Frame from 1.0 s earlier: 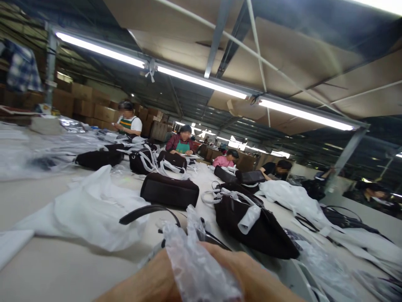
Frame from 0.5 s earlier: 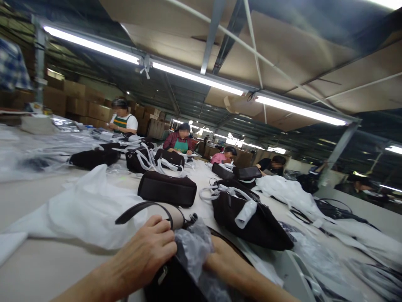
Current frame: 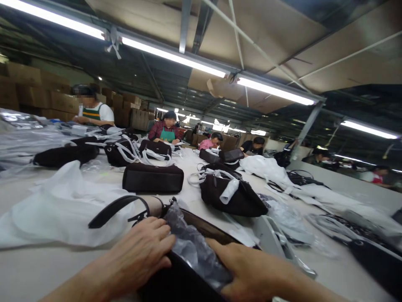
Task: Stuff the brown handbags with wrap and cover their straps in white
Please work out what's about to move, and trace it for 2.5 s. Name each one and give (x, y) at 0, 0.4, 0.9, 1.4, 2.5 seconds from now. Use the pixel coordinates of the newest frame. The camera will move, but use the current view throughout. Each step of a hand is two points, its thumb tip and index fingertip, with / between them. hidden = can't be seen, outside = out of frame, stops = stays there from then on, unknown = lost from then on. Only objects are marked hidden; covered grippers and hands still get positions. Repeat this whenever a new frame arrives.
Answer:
dark brown handbag: (185, 264) (181, 254) (175, 242) (180, 247) (164, 236)
crumpled clear plastic stuffing wrap: (195, 247) (194, 244) (163, 226) (184, 249) hidden
right hand: (224, 287)/(206, 250) (237, 277)/(224, 264) (166, 243)/(162, 224) (227, 264)/(225, 271) (156, 204)/(148, 194)

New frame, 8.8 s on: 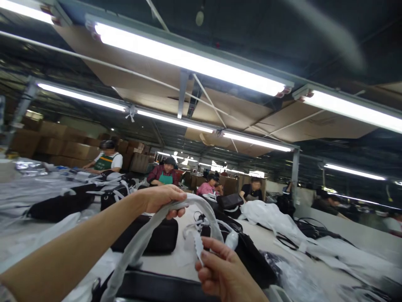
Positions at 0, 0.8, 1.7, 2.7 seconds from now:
dark brown handbag: (157, 288) (153, 276) (163, 279) (168, 286)
white serrated plastic tie: (199, 247) (199, 196) (204, 195) (195, 189)
left hand: (195, 196)/(185, 206) (204, 199)/(200, 205) (197, 201)/(204, 202) (184, 194)/(189, 196)
right hand: (200, 249)/(197, 243) (201, 209)/(198, 203) (199, 195)/(204, 195) (197, 175)/(200, 180)

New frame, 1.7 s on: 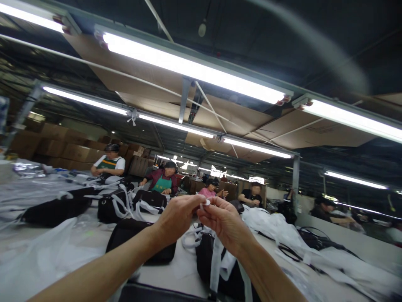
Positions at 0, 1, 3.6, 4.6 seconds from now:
dark brown handbag: (163, 294) (168, 301) (186, 299) outside
white serrated plastic tie: (207, 203) (197, 196) (168, 206) (161, 214)
left hand: (199, 208)/(206, 210) (186, 200)/(191, 203) outside outside
right hand: (201, 203)/(206, 203) (200, 182)/(203, 187) outside outside

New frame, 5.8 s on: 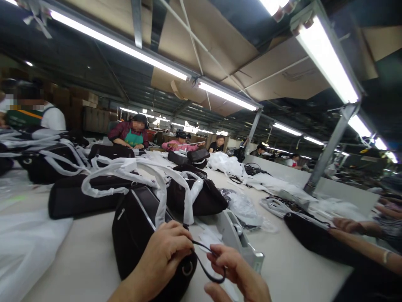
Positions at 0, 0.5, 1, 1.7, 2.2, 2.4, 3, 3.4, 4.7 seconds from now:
dark brown handbag: (150, 243) (150, 241) (150, 238) (143, 238) (138, 234) (137, 236) stops
white serrated plastic tie: hidden hidden hidden hidden (89, 197) (87, 198) (89, 200) (91, 200) (95, 203)
short white protective sleeve: hidden hidden hidden (209, 258) (222, 250) (221, 251) (218, 250) (222, 255) (218, 255)
left hand: (191, 246)/(195, 258) (191, 248)/(197, 253) (186, 246)/(190, 259) (181, 234)/(184, 245) (179, 235)/(183, 247) (180, 236)/(183, 247) (179, 237)/(180, 249) (179, 238)/(179, 250) (180, 240)/(178, 253)

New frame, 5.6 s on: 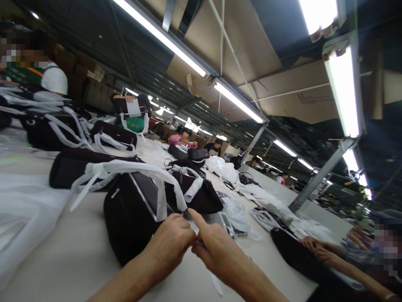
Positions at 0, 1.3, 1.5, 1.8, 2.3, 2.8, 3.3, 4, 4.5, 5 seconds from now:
dark brown handbag: (139, 222) (142, 231) (143, 231) (144, 226) (147, 227) (148, 228) (147, 226) (140, 229) stops
white serrated plastic tie: (85, 191) (113, 190) (113, 191) (108, 195) (108, 210) (114, 215) (127, 210) (127, 211) (129, 211) (130, 210)
short white protective sleeve: (198, 238) (207, 253) (210, 250) (211, 240) (216, 244) (217, 239) (212, 235) (209, 223) (208, 222) (202, 225)
left hand: (191, 239)/(193, 250) (175, 236)/(182, 233) (176, 235)/(181, 233) (179, 229)/(182, 230) (179, 242)/(195, 232) (185, 233)/(191, 237) (188, 236)/(196, 238) (183, 230)/(186, 236) (181, 230)/(182, 234) (182, 230)/(187, 232)
right hand: (200, 250)/(190, 213) (189, 229)/(185, 199) (190, 238)/(186, 213) (190, 239)/(198, 228) (196, 232)/(193, 234) (197, 234)/(195, 231) (194, 236)/(197, 230) (197, 241)/(186, 231) (191, 233)/(184, 235) (191, 233)/(185, 239)

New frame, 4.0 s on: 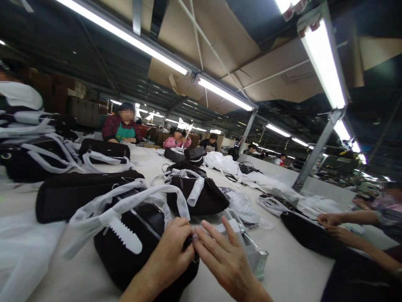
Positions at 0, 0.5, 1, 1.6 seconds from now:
short white protective sleeve: (217, 229) (215, 228) (210, 233) (208, 244)
right hand: (207, 253)/(194, 244) (199, 245)/(193, 248) (200, 244)/(194, 252) (200, 238)/(198, 243)

